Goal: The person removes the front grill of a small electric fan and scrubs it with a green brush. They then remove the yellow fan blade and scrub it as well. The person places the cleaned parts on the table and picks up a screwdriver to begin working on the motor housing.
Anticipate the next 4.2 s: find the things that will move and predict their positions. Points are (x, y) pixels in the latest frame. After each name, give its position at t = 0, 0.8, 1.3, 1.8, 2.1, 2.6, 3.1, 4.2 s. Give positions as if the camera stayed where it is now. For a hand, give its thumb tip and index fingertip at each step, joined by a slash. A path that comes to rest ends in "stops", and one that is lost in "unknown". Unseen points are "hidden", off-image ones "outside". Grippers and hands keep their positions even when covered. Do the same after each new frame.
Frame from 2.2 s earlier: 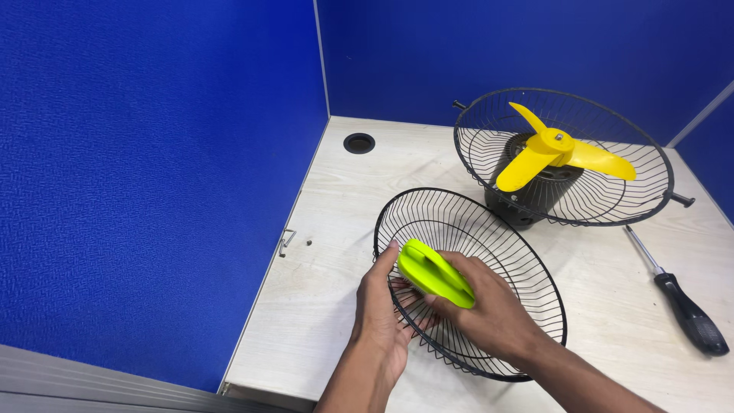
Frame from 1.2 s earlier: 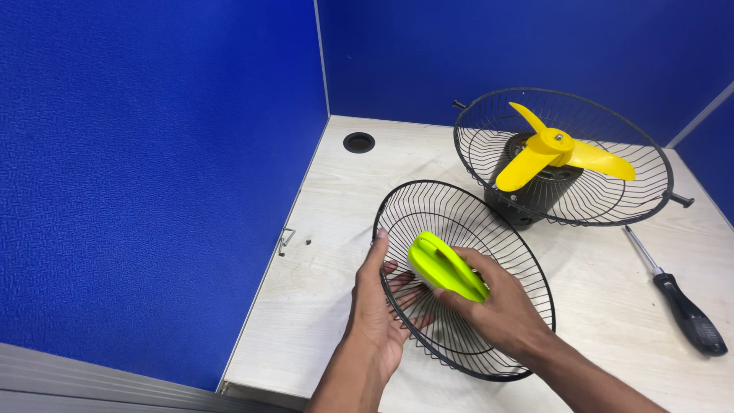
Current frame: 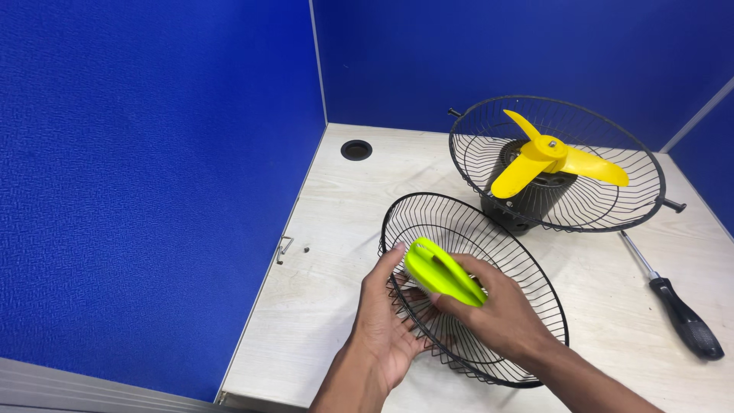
black wire front fan grill: (468, 293) (472, 291) (456, 279) (457, 287) (461, 291) (454, 284) (445, 275) (452, 281)
left hand: (396, 249)/(412, 274) (408, 244)/(425, 271) (405, 255)/(432, 267) (396, 253)/(418, 277) (376, 240)/(407, 267) (370, 233)/(410, 267) (377, 224)/(397, 252) (386, 235)/(414, 267)
right hand: (429, 296)/(446, 256) (430, 296)/(443, 261) (441, 295)/(452, 259) (443, 311)/(448, 274) (432, 297)/(445, 258) (438, 299)/(452, 259) (439, 297)/(454, 263) (432, 304)/(443, 270)

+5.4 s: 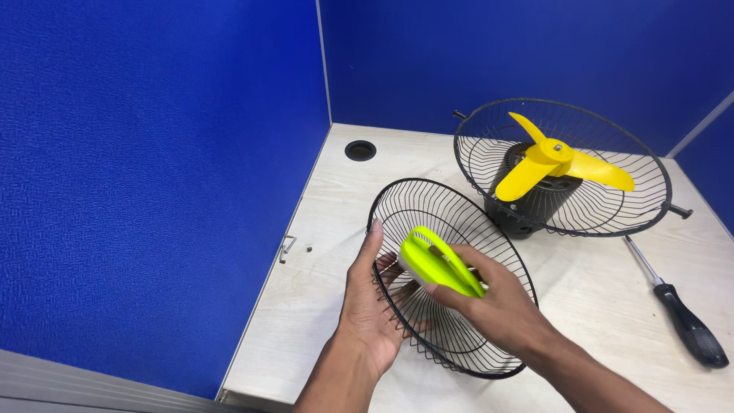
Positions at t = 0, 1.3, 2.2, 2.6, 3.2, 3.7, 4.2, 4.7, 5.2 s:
black wire front fan grill: (448, 281) (447, 282) (459, 291) (445, 286) (440, 278) (449, 278) (436, 269) (432, 269) (438, 270)
green scrub brush: (440, 264) (420, 265) (433, 276) (446, 266) (452, 272) (439, 273) (427, 273) (440, 282) (437, 287)
left hand: (373, 228)/(409, 259) (372, 237)/(400, 259) (393, 256)/(419, 275) (367, 236)/(393, 266) (374, 249)/(392, 269) (389, 256)/(417, 270) (385, 275)/(390, 256) (385, 285)/(382, 262) (389, 268)/(398, 261)
right hand: (425, 290)/(446, 255) (407, 293)/(419, 256) (417, 298)/(432, 271) (432, 285)/(453, 265) (439, 293)/(460, 265) (424, 297)/(440, 264) (411, 296)/(430, 262) (425, 303)/(442, 270) (421, 312)/(436, 271)

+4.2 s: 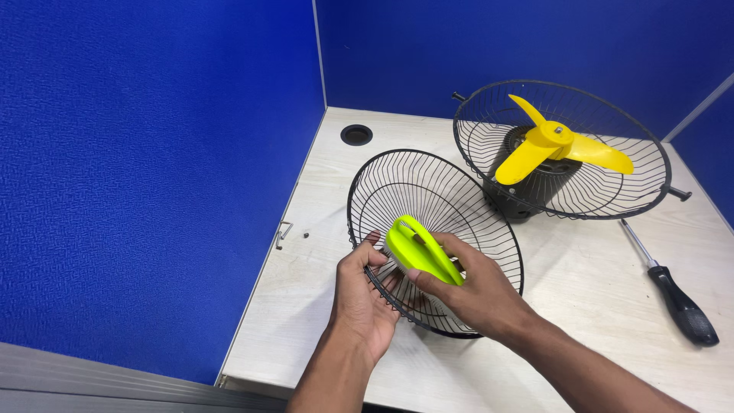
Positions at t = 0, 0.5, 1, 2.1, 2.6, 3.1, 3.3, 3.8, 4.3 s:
green scrub brush: (422, 251) (435, 260) (431, 265) (424, 262) (425, 258) (434, 265) (430, 259) (435, 263) (436, 261)
left hand: (380, 253)/(384, 234) (379, 263)/(377, 241) (384, 245)/(393, 240) (398, 268)/(411, 257) (389, 264)/(399, 249) (377, 250)/(390, 256) (376, 247)/(404, 257) (360, 242)/(383, 260) (353, 242)/(379, 257)
right hand: (406, 274)/(425, 241) (420, 281)/(437, 248) (415, 289)/(431, 249) (419, 289)/(422, 234) (420, 280)/(430, 235) (427, 284)/(431, 237) (424, 280)/(430, 238) (428, 283)/(433, 240) (436, 281)/(433, 232)

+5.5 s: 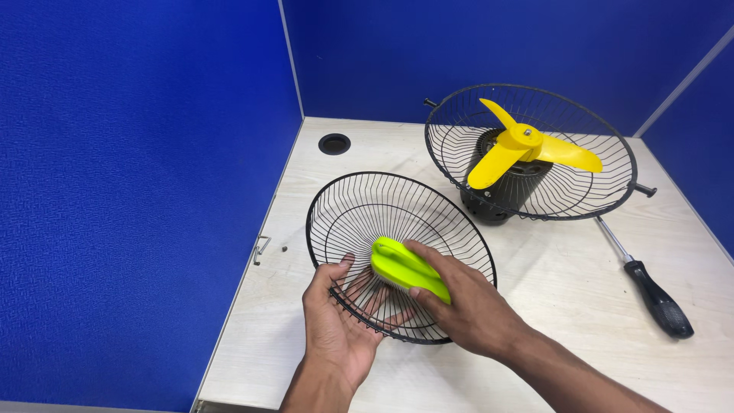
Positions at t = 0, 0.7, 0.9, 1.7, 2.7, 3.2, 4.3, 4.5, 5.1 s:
black wire front fan grill: (398, 259) (394, 262) (396, 263) (406, 270) (399, 263) (408, 271) (402, 258) (399, 253) (395, 251)
green scrub brush: (409, 270) (414, 271) (408, 268) (385, 276) (405, 272) (387, 277) (407, 267) (383, 273) (394, 263)
left hand: (338, 260)/(363, 258) (324, 247)/(348, 257) (312, 245)/(354, 257) (336, 254)/(365, 253) (339, 252)/(368, 257) (323, 244)/(362, 258) (351, 276)/(351, 255) (356, 275)/(366, 263) (356, 278)/(361, 256)
right hand: (409, 291)/(405, 238) (411, 290)/(408, 238) (405, 291)/(407, 243) (388, 303)/(379, 246) (404, 295)/(399, 243) (390, 303)/(380, 246) (401, 292)/(410, 241) (385, 308)/(379, 244) (396, 288)/(398, 235)

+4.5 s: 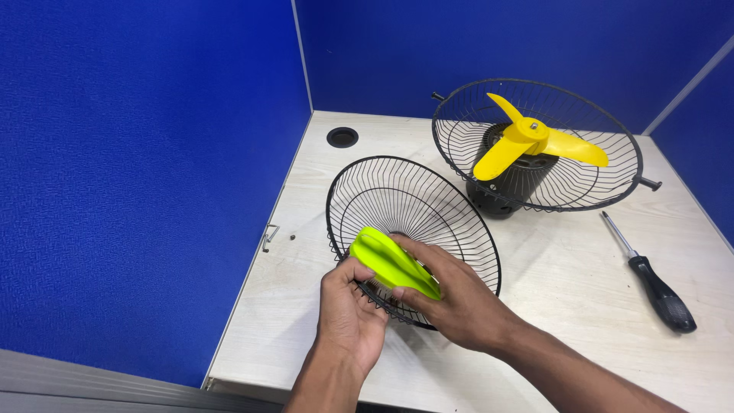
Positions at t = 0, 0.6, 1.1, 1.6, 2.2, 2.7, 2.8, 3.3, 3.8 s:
green scrub brush: (393, 263) (404, 254) (392, 249) (387, 253) (393, 261) (412, 253) (424, 244) (430, 245) (432, 248)
left hand: (367, 264)/(377, 253) (367, 266)/(372, 245) (376, 271)/(370, 253) (368, 274)/(360, 256) (361, 261)/(368, 250) (361, 258)/(363, 241) (356, 251)/(354, 238) (363, 260)/(337, 247) (377, 291)/(319, 234)
right hand: (394, 296)/(390, 235) (405, 279)/(409, 227) (389, 273)/(395, 222) (387, 281)/(383, 226) (391, 290)/(382, 234) (413, 276)/(415, 226) (421, 263)/(428, 218) (429, 264)/(438, 222) (432, 267)/(436, 222)

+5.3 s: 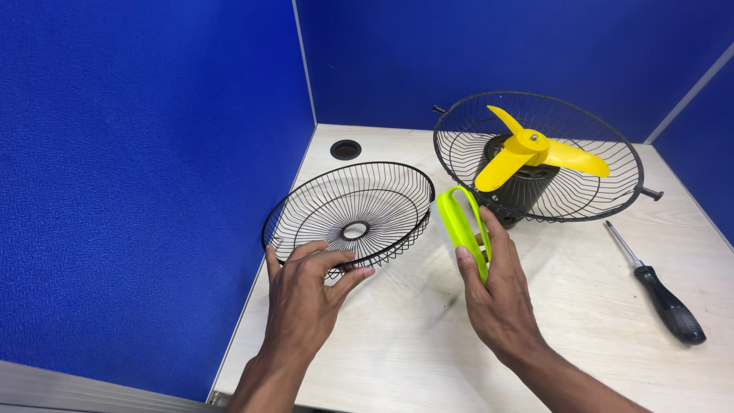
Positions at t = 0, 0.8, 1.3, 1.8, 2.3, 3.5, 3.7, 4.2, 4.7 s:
black wire front fan grill: (351, 223) (347, 212) (316, 178) (336, 215) (342, 225) (381, 255) (385, 257) (385, 257) (356, 219)
green scrub brush: (463, 231) (465, 232) (441, 235) (441, 238) (450, 239) (433, 231) (423, 240) (446, 232) (471, 242)
left hand: (372, 276)/(353, 260) (352, 262)/(330, 263) (303, 184)/(314, 216) (264, 218)/(299, 234) (257, 241)/(286, 257) (297, 272)/(333, 282) (300, 272)/(338, 282) (299, 274)/(331, 286) (275, 250)/(305, 258)
right hand: (461, 249)/(484, 213) (467, 245)/(489, 221) (442, 251)/(457, 216) (441, 253)/(456, 218) (449, 252)/(467, 219) (432, 251)/(441, 208) (424, 263)/(425, 214) (447, 252)/(456, 206) (467, 256)/(485, 221)

